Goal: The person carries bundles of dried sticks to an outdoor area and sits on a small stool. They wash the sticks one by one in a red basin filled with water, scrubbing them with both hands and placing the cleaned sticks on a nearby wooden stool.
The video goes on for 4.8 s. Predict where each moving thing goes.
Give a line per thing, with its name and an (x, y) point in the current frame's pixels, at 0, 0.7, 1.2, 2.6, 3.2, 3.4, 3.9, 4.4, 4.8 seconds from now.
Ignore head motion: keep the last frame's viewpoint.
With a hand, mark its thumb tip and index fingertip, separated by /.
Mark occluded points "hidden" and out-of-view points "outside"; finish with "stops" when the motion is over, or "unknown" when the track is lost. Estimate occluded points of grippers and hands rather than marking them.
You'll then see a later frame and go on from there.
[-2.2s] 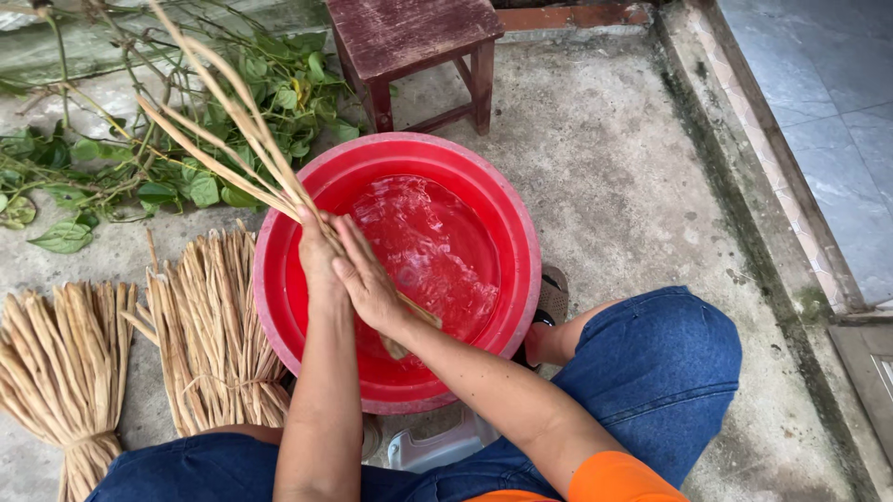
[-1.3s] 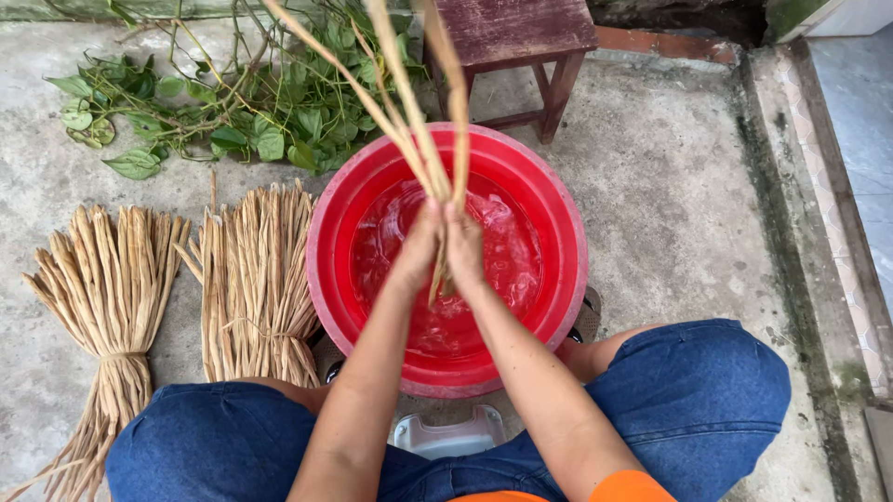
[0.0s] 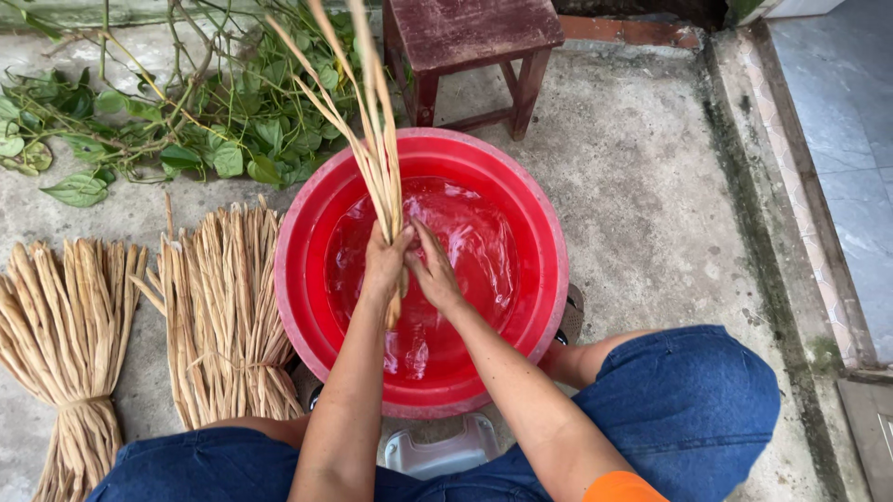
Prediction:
bunch of dried sticks: (382, 174) (373, 218) (386, 210) (447, 252) (412, 258) (453, 240) (257, 213) (276, 231) (344, 251)
left hand: (417, 217)/(405, 200) (404, 275)/(408, 277) (412, 262)/(418, 266) (454, 305)/(449, 316) (435, 294)/(440, 320) (472, 322)/(455, 341) (296, 244)/(294, 228) (324, 242)/(320, 239) (405, 289)/(402, 288)
right hand: (398, 233)/(407, 193) (393, 273)/(399, 253) (429, 252)/(437, 251) (435, 229)/(422, 225) (397, 255)/(385, 247) (445, 224)/(430, 229) (418, 203)/(409, 195) (356, 180)/(351, 166) (408, 310)/(402, 305)

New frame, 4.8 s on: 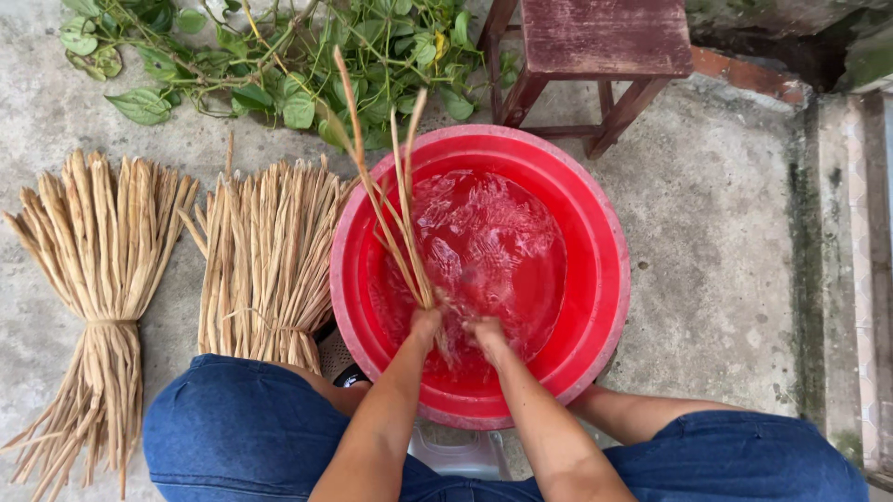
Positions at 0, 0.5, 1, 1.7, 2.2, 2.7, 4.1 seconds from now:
bunch of dried sticks: (400, 230) (416, 214) (517, 245) (519, 233) (455, 242) (535, 293) (482, 240)
left hand: (454, 284)/(450, 282) (429, 288)/(431, 293) (498, 313)/(489, 301) (480, 285)/(484, 275) (450, 242)/(463, 274) (500, 348)/(490, 332) (443, 296)/(451, 286)
right hand: (451, 306)/(446, 299) (492, 286)/(491, 283) (475, 259)/(473, 249) (561, 220)/(507, 200) (497, 241)/(465, 237) (545, 229)/(529, 232) (606, 256)/(534, 238)

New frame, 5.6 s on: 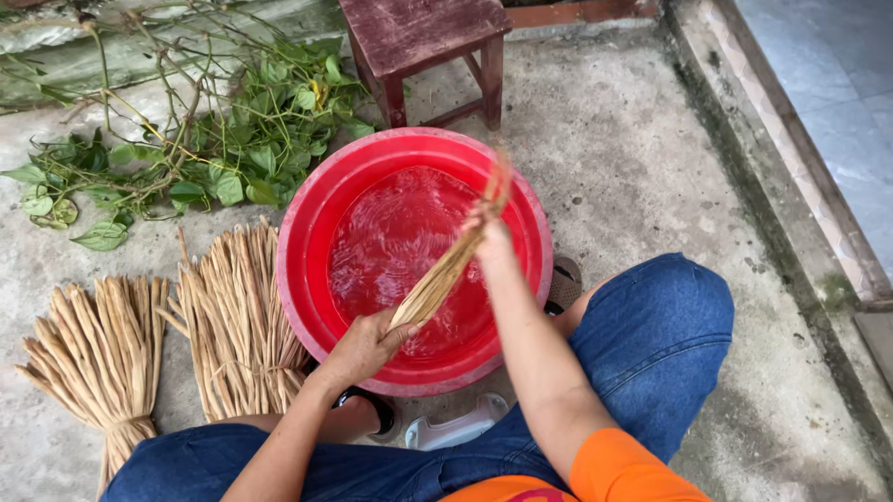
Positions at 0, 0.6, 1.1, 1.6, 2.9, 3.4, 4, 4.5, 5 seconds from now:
bunch of dried sticks: (449, 265) (405, 216) (395, 209) (417, 223) (462, 262) (395, 238) (367, 207) (456, 246) (391, 214)
left hand: (417, 320)/(412, 318) (405, 283)/(399, 287) (393, 275)/(384, 244) (418, 307)/(409, 292) (427, 302)/(410, 291) (419, 268)/(402, 270) (363, 259)/(368, 244) (429, 303)/(428, 300) (397, 267)/(406, 277)
right hand: (480, 180)/(466, 178) (385, 224)/(375, 219) (479, 169)/(451, 167) (407, 291)/(412, 278) (494, 178)/(476, 193) (369, 244)/(365, 236) (496, 158)/(437, 166) (471, 168)/(450, 176) (399, 197)/(358, 196)

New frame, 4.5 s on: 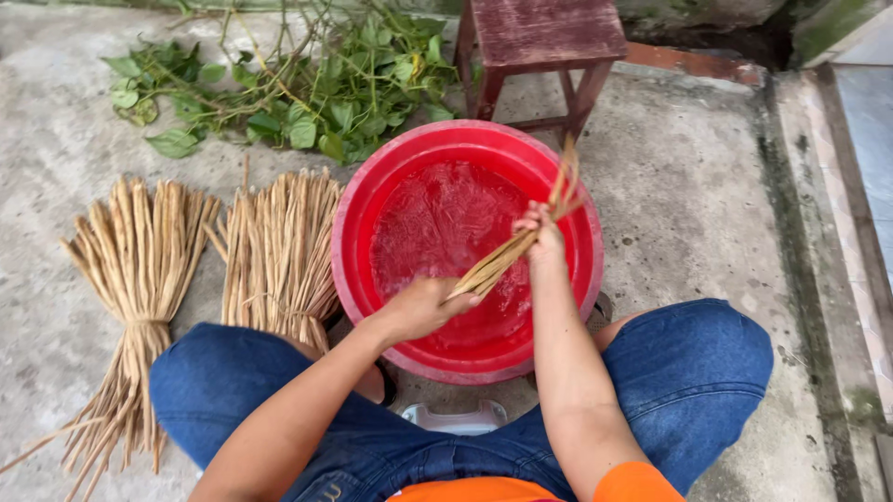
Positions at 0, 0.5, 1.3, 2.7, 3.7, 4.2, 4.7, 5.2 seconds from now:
bunch of dried sticks: (513, 248) (465, 199) (478, 213) (465, 230) (501, 244) (469, 223) (488, 254) (497, 260)
left hand: (476, 295)/(471, 292) (453, 251)/(456, 264) (445, 265)/(448, 274) (446, 286)/(438, 281) (500, 304)/(482, 297) (450, 249)/(444, 276) (460, 287)/(461, 282) (490, 307)/(469, 313)
right hand: (549, 178)/(525, 180) (485, 184)/(440, 173) (552, 187)/(493, 168) (469, 249)/(470, 255) (499, 209)/(483, 214) (462, 198)/(443, 208) (589, 207)/(546, 198) (495, 193)/(486, 193)

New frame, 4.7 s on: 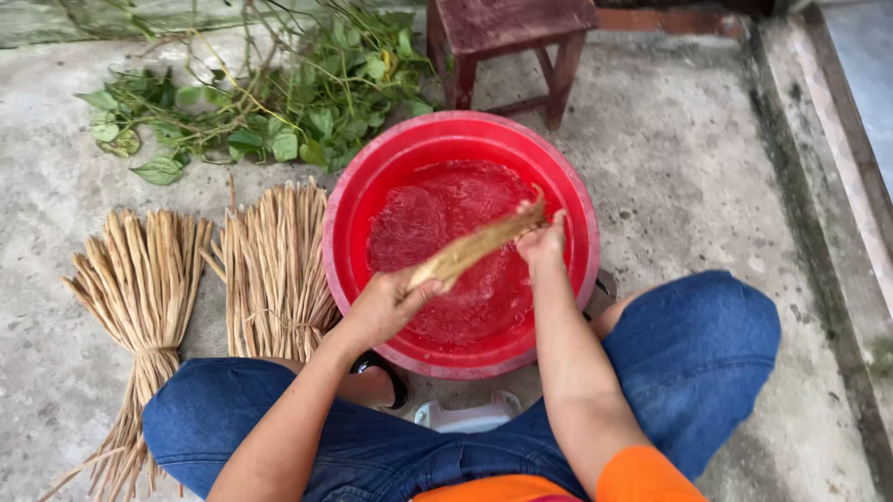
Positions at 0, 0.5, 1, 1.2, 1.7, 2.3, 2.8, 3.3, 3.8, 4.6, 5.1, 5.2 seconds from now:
bunch of dried sticks: (472, 248) (484, 252) (453, 188) (452, 197) (445, 194) (437, 209) (436, 225) (476, 220) (386, 195) outside (709, 112) (709, 112)
left hand: (443, 286)/(446, 280) (479, 301)/(461, 309) (437, 255)/(443, 254) (467, 272)/(453, 283) (423, 265)/(426, 255) (413, 263)/(402, 249) (438, 285)/(434, 282) (520, 273)/(510, 281) (371, 146)/(378, 152) (375, 89)/(377, 81) (365, 104)/(367, 99) (366, 105)/(368, 100)
right hand: (571, 188)/(526, 183) (472, 185)/(464, 186) (470, 174)/(418, 170) (429, 193)/(419, 192) (541, 166)/(478, 171) (517, 200)/(497, 213) (429, 253)/(442, 248) (471, 233)/(468, 241) (456, 243)/(464, 234) (513, 5)/outside (585, 5)/(581, 38) (588, 6)/(580, 27)

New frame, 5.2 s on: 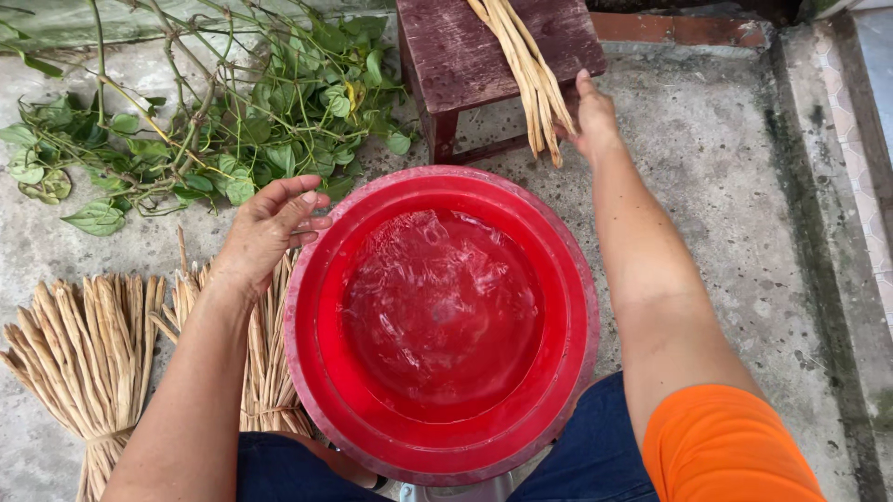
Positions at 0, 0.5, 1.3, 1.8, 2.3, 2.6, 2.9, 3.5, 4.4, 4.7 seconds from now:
dark red wooden stool: (498, 56) (540, 68) (706, 180) (711, 189) (714, 205) stops
bunch of dried sticks: hidden hidden hidden hidden (237, 336) (247, 333) (245, 335) (97, 323) (461, 272) (444, 284)
left hand: (311, 195)/(317, 180) (309, 196)/(314, 181) (280, 219)/(288, 200) (205, 272)/(193, 252) (288, 374)/(229, 361) (292, 370)/(232, 364) (269, 358)/(228, 362) (144, 352)/(132, 334) (413, 325)/(416, 286) (419, 319)/(410, 319)
right hand: (581, 53)/(571, 75) (628, 61)/(619, 63) (807, 221)/(797, 229) (826, 237)/(847, 241) (584, 365)/(573, 315) (522, 365)/(510, 320) (506, 363)/(495, 321) (530, 371)/(519, 327) (440, 325)/(452, 311) (437, 348)/(448, 307)

